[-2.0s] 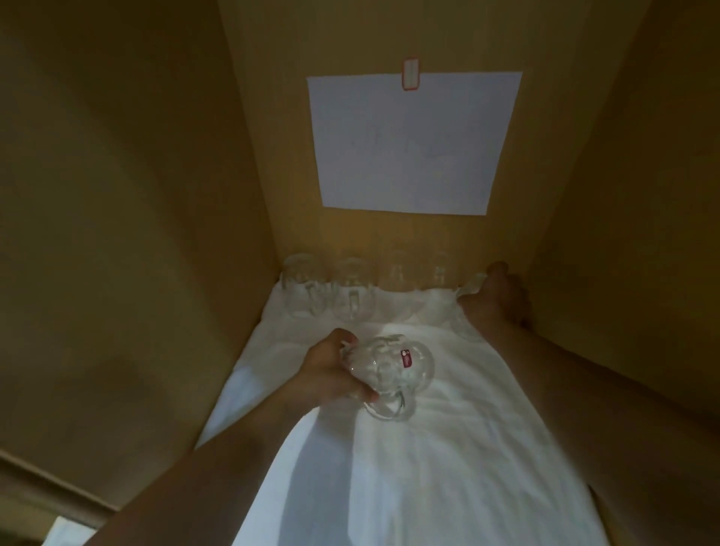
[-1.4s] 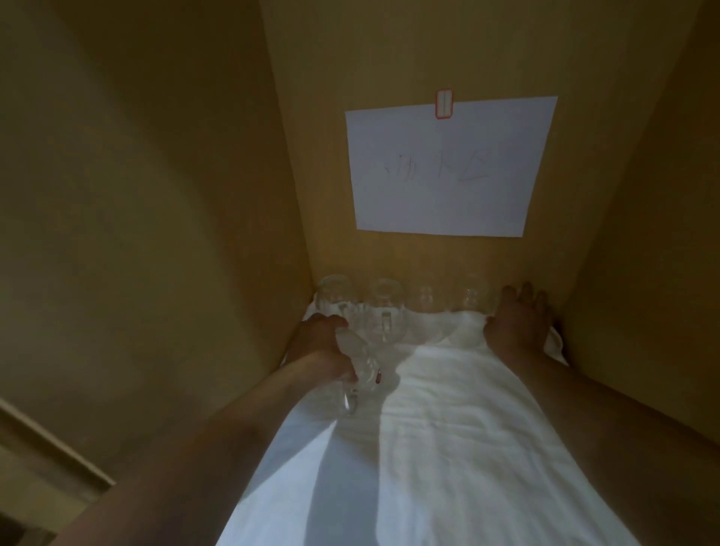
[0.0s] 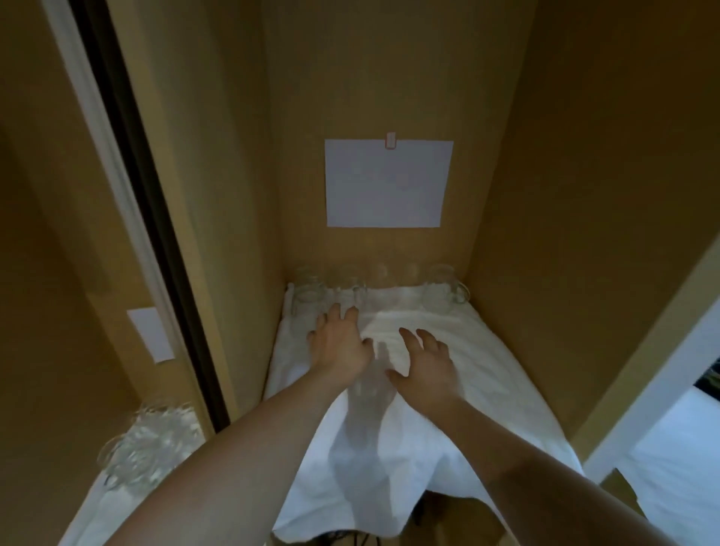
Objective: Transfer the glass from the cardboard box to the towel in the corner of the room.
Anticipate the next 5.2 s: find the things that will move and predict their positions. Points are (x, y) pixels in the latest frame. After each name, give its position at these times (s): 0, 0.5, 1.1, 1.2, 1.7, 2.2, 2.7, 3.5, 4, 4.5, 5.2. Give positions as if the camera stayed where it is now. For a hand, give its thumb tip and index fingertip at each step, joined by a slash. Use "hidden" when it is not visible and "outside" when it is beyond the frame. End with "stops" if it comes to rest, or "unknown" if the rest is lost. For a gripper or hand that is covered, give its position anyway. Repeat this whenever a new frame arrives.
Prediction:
patterned glass mug: hidden hidden hidden hidden (121, 455) (121, 455) (121, 455) (106, 477) (64, 453) outside outside
patterned glass mug: hidden hidden hidden hidden (146, 470) (146, 470) (146, 470) (146, 484) (129, 456) (23, 410) outside
left hand: (368, 336)/(354, 308) (312, 518)/(299, 456) outside outside outside (24, 501)/(17, 486) (99, 482)/(86, 477) (93, 518)/(99, 507) (43, 490)/(41, 486) outside outside
right hand: (388, 366)/(404, 325) (336, 505)/(353, 436) outside outside outside (84, 513)/(125, 482) (128, 500)/(159, 484) (131, 523)/(135, 522) (107, 486)/(106, 495) (13, 427)/outside outside

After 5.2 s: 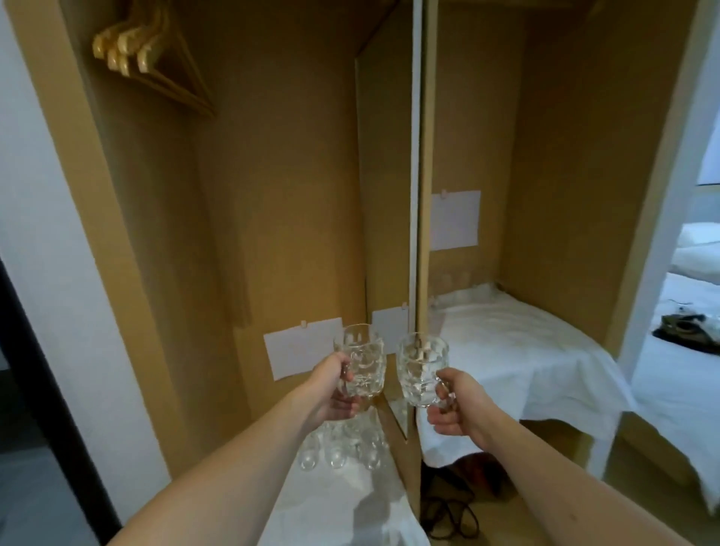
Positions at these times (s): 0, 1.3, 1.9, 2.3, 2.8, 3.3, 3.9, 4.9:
patterned glass mug: (360, 360) (488, 330) (468, 321) (469, 322) (466, 327) (468, 313) (441, 311) (435, 305)
patterned glass mug: (423, 369) (545, 330) (509, 321) (508, 317) (505, 318) (500, 304) (476, 302) (452, 299)
left hand: (350, 365)/(350, 380) (486, 324)/(490, 335) (473, 323)/(482, 333) (493, 324)/(492, 336) (481, 339)/(464, 333) (488, 321)/(459, 311) (454, 306)/(439, 292) (448, 293)/(431, 283)
right hand: (442, 377)/(449, 396) (559, 330)/(559, 345) (515, 325)/(514, 337) (523, 321)/(527, 326) (517, 327)/(509, 317) (509, 309)/(503, 298) (486, 299)/(468, 285) (464, 301)/(443, 285)

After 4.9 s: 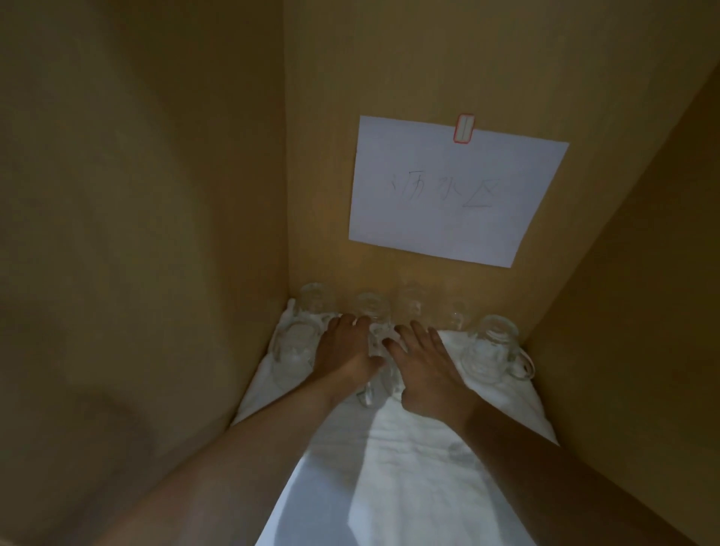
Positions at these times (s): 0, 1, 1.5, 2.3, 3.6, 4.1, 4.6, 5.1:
patterned glass mug: (397, 362) (414, 367) stops
smooth glass tumbler: hidden hidden hidden hidden (121, 419) (121, 419) (101, 429) (33, 399)
smooth glass tumbler: hidden hidden hidden hidden (133, 440) (133, 440) (126, 445) (88, 415)
left hand: (386, 356)/(369, 317) outside/(339, 499) outside outside (45, 453)/(46, 428) (116, 435)/(109, 399) (98, 445)/(104, 413) (34, 418)/(32, 398)
right hand: (411, 384)/(387, 333) outside/(400, 496) outside outside (74, 466)/(113, 439) (116, 472)/(149, 427) (112, 468)/(147, 432) (64, 433)/(102, 411)

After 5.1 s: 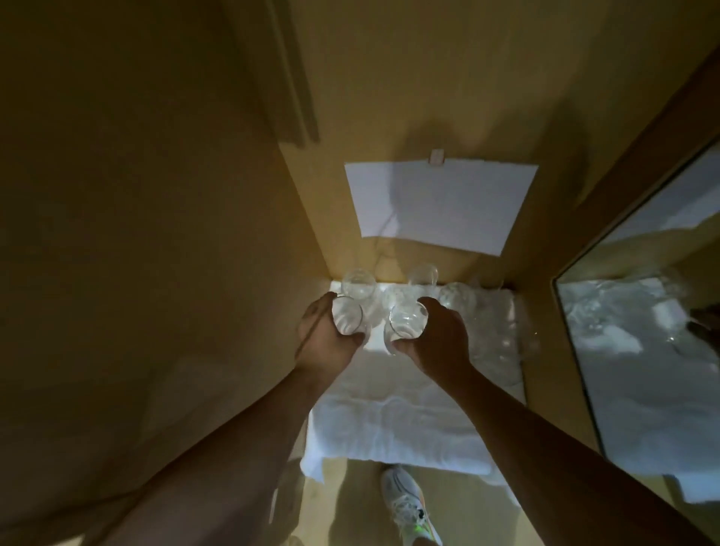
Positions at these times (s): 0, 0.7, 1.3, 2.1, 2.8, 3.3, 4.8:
smooth glass tumbler: (348, 315) outside hidden hidden outside outside hidden
smooth glass tumbler: (406, 323) hidden hidden hidden hidden outside hidden

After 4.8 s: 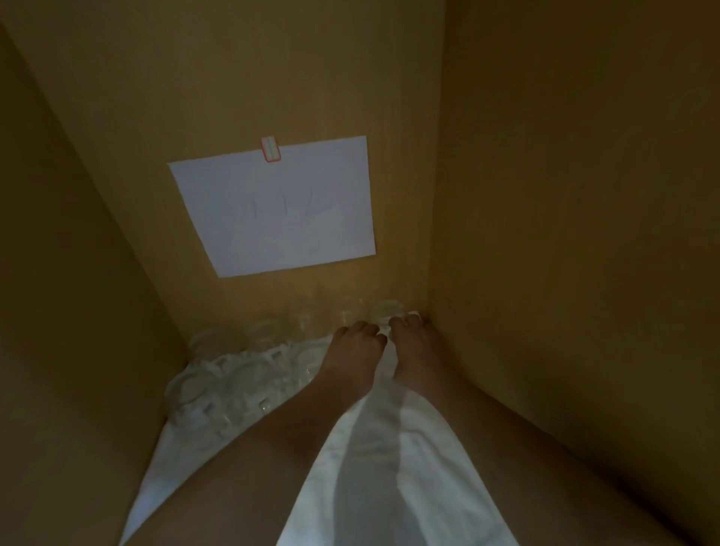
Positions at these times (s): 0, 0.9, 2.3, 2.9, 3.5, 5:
left hand: (359, 357)/(380, 341) (326, 404)/(321, 350) unknown
right hand: (399, 360)/(390, 327) (367, 422)/(376, 341) outside outside outside outside

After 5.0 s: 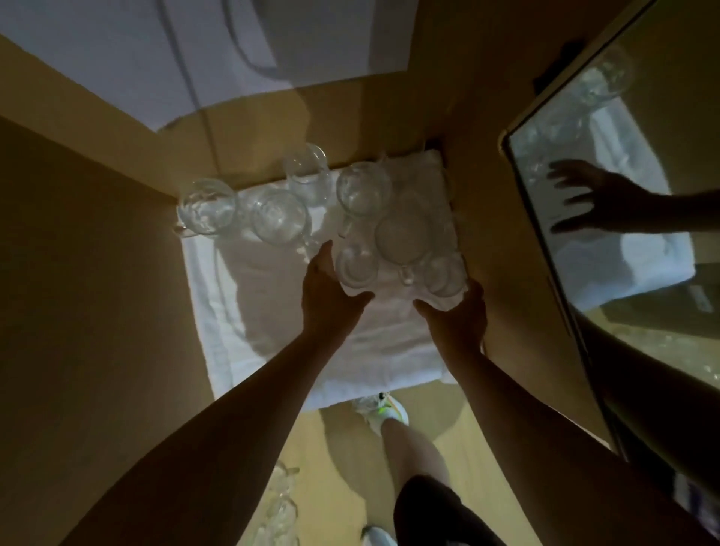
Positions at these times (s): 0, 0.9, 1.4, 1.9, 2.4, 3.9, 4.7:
smooth glass tumbler: (358, 265) (318, 302) outside hidden hidden hidden outside
smooth glass tumbler: (441, 278) (448, 298) outside hidden hidden hidden outside
left hand: (375, 296)/(325, 245) (344, 352)/(294, 295) unknown
right hand: (412, 300)/(467, 283) (411, 332)/(465, 300) unknown

